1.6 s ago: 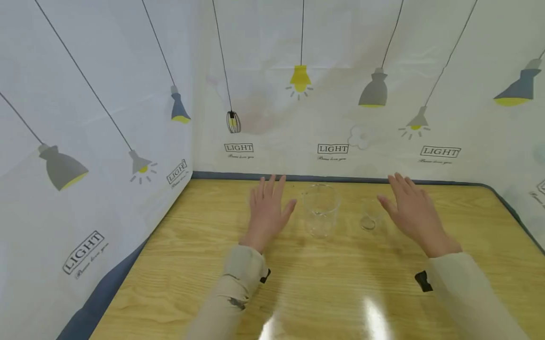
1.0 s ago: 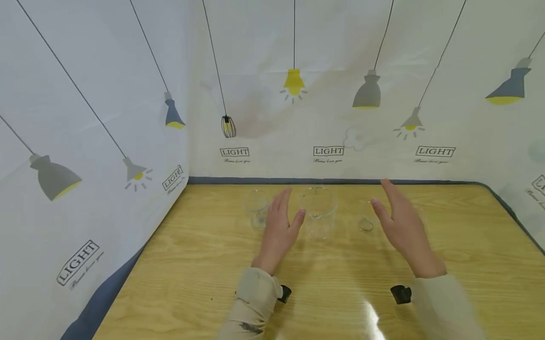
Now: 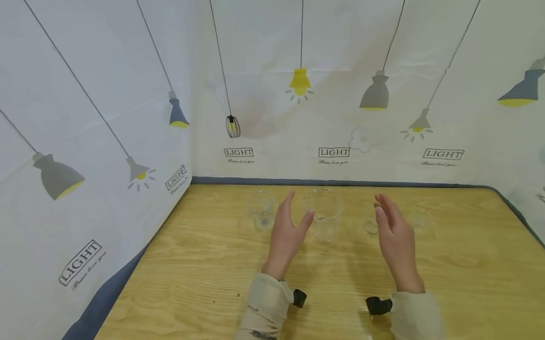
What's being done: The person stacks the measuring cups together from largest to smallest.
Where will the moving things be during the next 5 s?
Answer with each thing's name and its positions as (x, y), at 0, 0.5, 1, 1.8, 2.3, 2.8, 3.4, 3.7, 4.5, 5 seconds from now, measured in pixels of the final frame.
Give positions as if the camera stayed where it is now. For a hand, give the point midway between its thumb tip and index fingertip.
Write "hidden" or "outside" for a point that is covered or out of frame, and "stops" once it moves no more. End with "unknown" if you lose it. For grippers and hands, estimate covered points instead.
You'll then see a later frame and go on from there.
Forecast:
large clear measuring cup: (324, 213) (324, 213) (324, 213) (324, 213) (324, 213) (325, 217) (325, 220) (325, 221) (323, 225) (323, 227)
right hand: (374, 200) (366, 205) (353, 208) (347, 212) (340, 214) (337, 216) (334, 218) (333, 219) (331, 220) (330, 221)

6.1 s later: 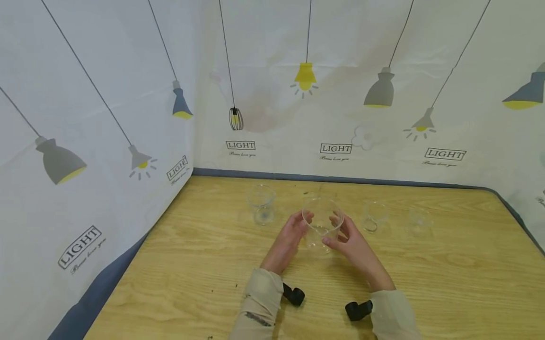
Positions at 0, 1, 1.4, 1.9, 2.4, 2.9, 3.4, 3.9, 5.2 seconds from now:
large clear measuring cup: (322, 226) (320, 230) (321, 233) (321, 236) stops
right hand: (328, 220) (326, 224) (324, 227) stops

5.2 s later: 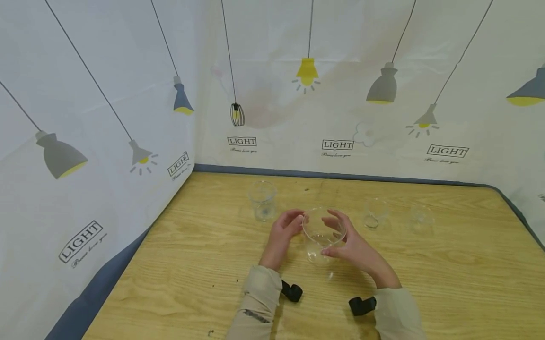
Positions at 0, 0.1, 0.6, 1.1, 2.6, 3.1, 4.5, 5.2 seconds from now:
left hand: (301, 212) (300, 211) (289, 207) (272, 207) (255, 202) (257, 200) (260, 195) (260, 193)

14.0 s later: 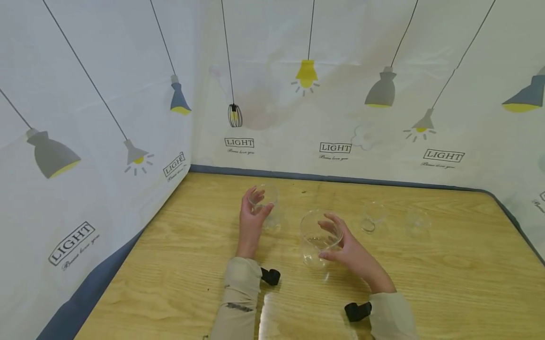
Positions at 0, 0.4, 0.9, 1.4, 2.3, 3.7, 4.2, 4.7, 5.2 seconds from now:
medium clear measuring cup: (266, 204) (267, 201) (273, 200) (277, 198) (281, 195) (303, 202) (313, 207) (319, 213) (321, 215)
left hand: (265, 194) (267, 191) (274, 189) (278, 187) (281, 183) (301, 193) (310, 197) (318, 202) (320, 203)

